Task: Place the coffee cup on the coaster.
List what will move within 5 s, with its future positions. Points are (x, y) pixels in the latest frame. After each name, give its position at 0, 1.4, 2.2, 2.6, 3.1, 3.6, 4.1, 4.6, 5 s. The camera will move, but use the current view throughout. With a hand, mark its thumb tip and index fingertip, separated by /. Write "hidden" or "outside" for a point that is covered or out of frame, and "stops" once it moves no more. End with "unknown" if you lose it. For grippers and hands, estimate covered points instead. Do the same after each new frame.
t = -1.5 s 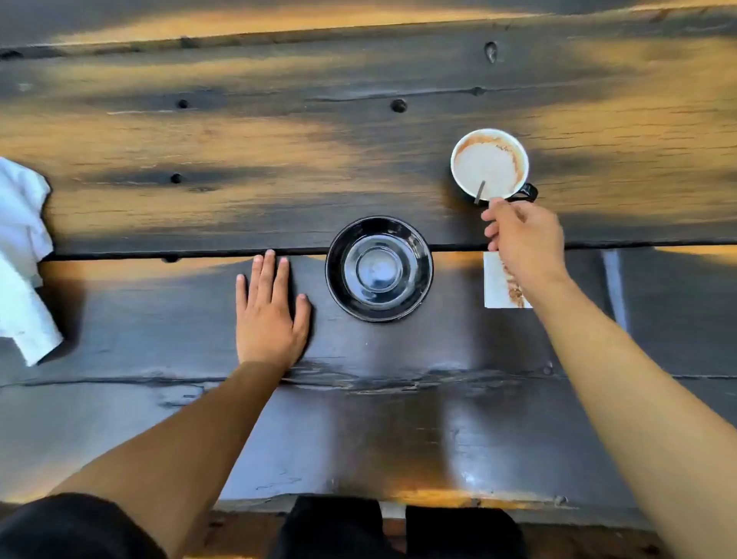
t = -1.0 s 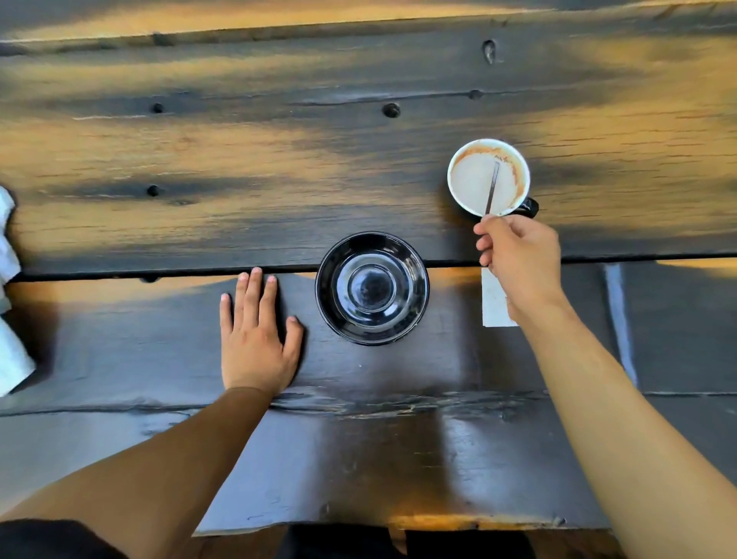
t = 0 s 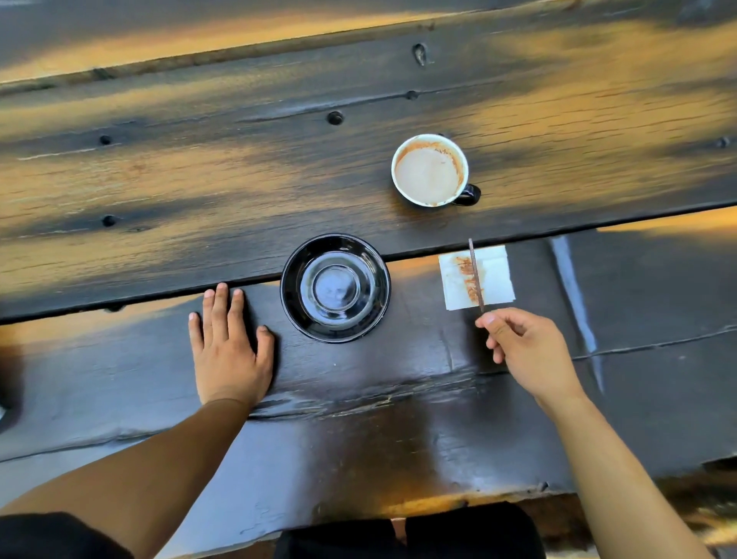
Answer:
black coffee cup with white interior: (430, 172) (430, 172) (412, 176) (388, 196) (335, 259) (331, 278) (329, 285) stops
thin brown stirrer: (476, 277) (476, 311) stops
right hand: (489, 318)/(477, 330) (481, 181)/(467, 193) (451, 197)/(453, 222) (433, 219)/(437, 245) (384, 257)/(398, 286) (379, 269)/(395, 297) (376, 275)/(393, 302) (378, 273)/(378, 297) (380, 273)/(375, 282)

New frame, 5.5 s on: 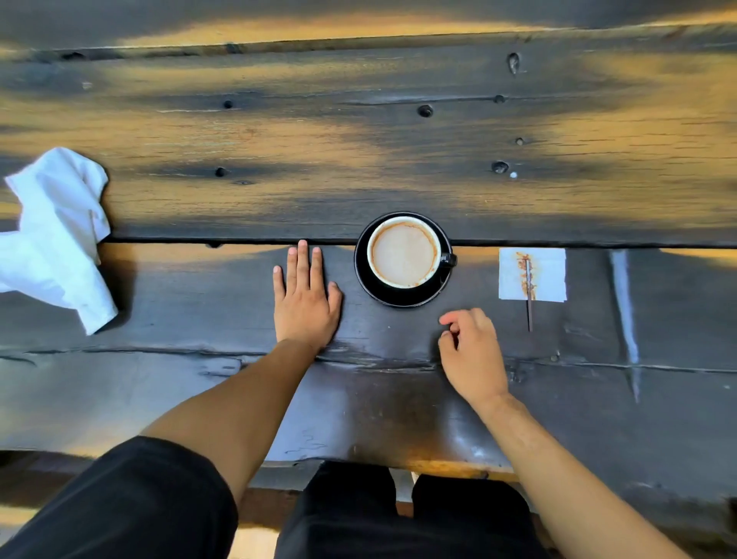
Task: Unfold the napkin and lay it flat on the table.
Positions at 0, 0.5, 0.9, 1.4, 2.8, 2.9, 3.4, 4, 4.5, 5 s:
white cloth napkin: (55, 239) (55, 239) (55, 239) (55, 239) (55, 239) (55, 239) (55, 239) (60, 238) (81, 233) (43, 250)
left hand: (329, 284)/(310, 253) (316, 415)/(312, 376) (285, 483)/(290, 459) (285, 534)/(283, 529) (94, 515)/(89, 530) (81, 511)/(73, 530) (25, 440)/(30, 450) outside (30, 279)/(36, 294) outside
right hand: (451, 333)/(442, 327) (457, 411)/(457, 384) (459, 482)/(457, 477) (445, 530)/(457, 553) (232, 473)/(229, 487) (214, 462)/(209, 475) (143, 395)/(147, 406) (72, 345)/(78, 339) (81, 311)/(102, 301) (66, 294)/(57, 303)

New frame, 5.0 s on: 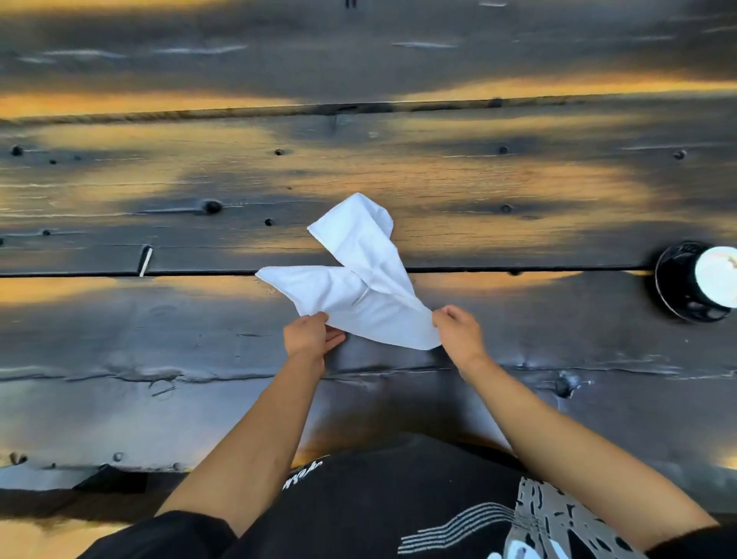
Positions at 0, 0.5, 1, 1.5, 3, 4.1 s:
white cloth napkin: (359, 280) (374, 305) (377, 344) (372, 288) (393, 290) (397, 292)
left hand: (326, 319)/(328, 319) (287, 337)/(292, 319) (287, 381)/(287, 381) (263, 222)/(272, 220) (288, 382)/(285, 393) (313, 240)/(305, 217)
right hand: (434, 320)/(438, 328) (485, 334)/(472, 319) (488, 394)/(484, 390) (487, 246)/(487, 238) (504, 377)/(503, 368) (318, 237)/(321, 216)

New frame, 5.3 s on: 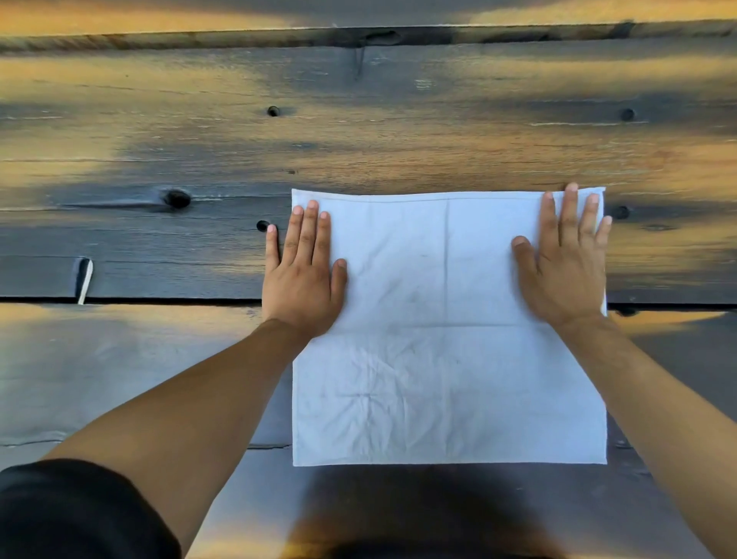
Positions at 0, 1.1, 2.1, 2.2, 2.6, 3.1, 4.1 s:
left hand: (337, 259)/(318, 214) (336, 260)/(318, 215) (342, 262)/(320, 214) (345, 263)/(319, 214) (334, 293)/(316, 248) (339, 324)/(313, 277) (336, 374)/(315, 326)
right hand: (513, 237)/(544, 197) (528, 236)/(553, 196) (521, 280)/(538, 238) (519, 279)/(537, 237) (436, 289)/(453, 247) (430, 315)/(438, 275) (410, 380)/(416, 337)

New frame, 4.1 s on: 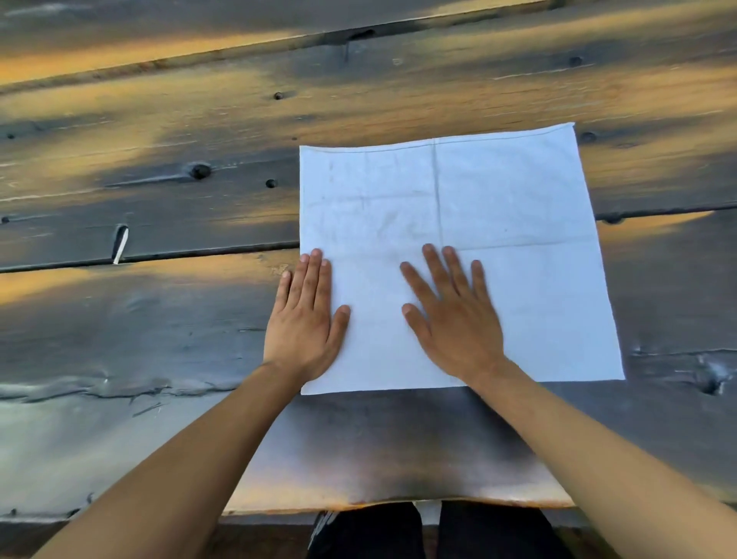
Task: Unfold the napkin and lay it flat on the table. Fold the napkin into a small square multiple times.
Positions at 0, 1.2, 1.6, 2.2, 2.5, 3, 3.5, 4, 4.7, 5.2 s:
white cloth napkin: (444, 254) (444, 254) (444, 254) (444, 254) (444, 259) (455, 275) (466, 298) (462, 272) (458, 262) (456, 261)
left hand: (341, 305)/(318, 261) (343, 305)/(320, 263) (337, 347)/(325, 307) (319, 396)/(307, 390) (312, 385)/(304, 389) (279, 352)/(263, 367) (287, 341)/(281, 341) (294, 240)/(294, 237) (311, 212)/(305, 221) (328, 240)/(318, 223)
right hand: (411, 305)/(414, 266) (547, 304)/(554, 267) (571, 360)/(565, 320) (604, 390)/(601, 376) (621, 382)/(614, 380) (670, 362)/(677, 370) (719, 324)/(704, 324) (663, 216)/(647, 225) (604, 186)/(603, 202) (489, 211)/(487, 207)

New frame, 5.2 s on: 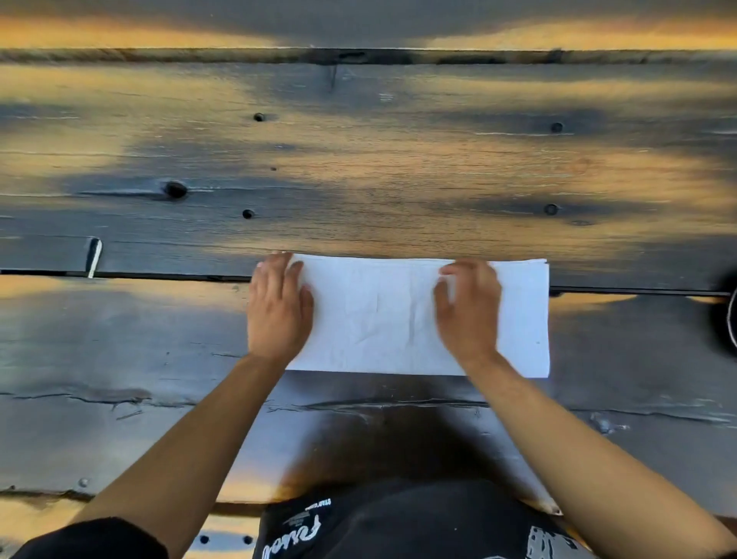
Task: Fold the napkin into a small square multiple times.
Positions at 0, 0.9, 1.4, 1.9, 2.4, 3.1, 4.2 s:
left hand: (300, 286)/(292, 265) (309, 300)/(294, 263) (309, 301)/(295, 263) (308, 300)/(295, 262) (308, 303)/(295, 264) (317, 334)/(299, 293) (320, 334)/(299, 293)
right hand: (447, 281)/(447, 273) (400, 301)/(417, 260) (481, 292)/(503, 258) (349, 305)/(352, 268) (477, 294)/(506, 262) (358, 333)/(367, 293) (387, 337)/(395, 299)

